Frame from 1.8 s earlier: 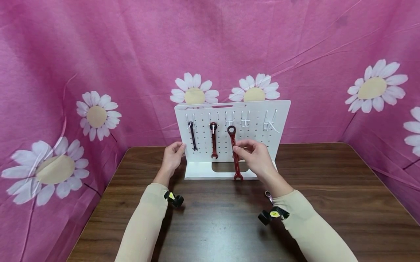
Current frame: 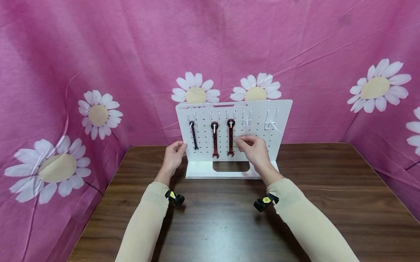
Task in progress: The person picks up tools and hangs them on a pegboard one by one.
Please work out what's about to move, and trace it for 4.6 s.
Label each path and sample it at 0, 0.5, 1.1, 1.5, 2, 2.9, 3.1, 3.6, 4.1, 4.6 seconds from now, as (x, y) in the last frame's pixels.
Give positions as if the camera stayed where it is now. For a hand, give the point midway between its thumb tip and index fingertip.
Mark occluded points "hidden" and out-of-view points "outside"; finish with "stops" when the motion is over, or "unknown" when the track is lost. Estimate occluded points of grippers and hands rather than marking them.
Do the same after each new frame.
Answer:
right hand: (241, 139) (251, 144) (259, 152) (265, 158) (266, 163) (272, 176) (273, 177) (274, 181) (278, 183) (280, 188)

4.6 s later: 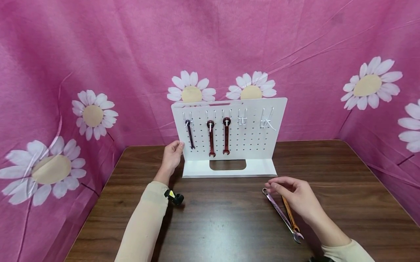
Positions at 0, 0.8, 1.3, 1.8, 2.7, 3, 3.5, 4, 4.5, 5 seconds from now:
silver combination wrench: (281, 213) (281, 213) (281, 213) (280, 212) (279, 213) (272, 200) (260, 173) (251, 151) (246, 147) (243, 145)
right hand: (276, 185) (279, 194) (280, 203) (279, 207) (275, 203) (274, 189) (264, 162) (256, 140) (249, 136) (247, 133)

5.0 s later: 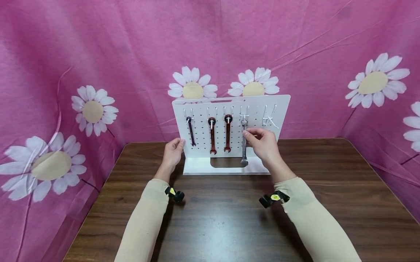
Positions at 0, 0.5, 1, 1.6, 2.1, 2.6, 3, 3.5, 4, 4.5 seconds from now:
silver combination wrench: (244, 143) (243, 134) stops
gold combination wrench: (291, 203) (291, 203) (291, 203) (291, 203) (291, 203) (292, 204) (293, 205) (296, 195) (292, 176) (286, 156)
right hand: (249, 131) (249, 128) (264, 154) (284, 177) (292, 194) (293, 198) (295, 200) (295, 190) (292, 173) (286, 155)

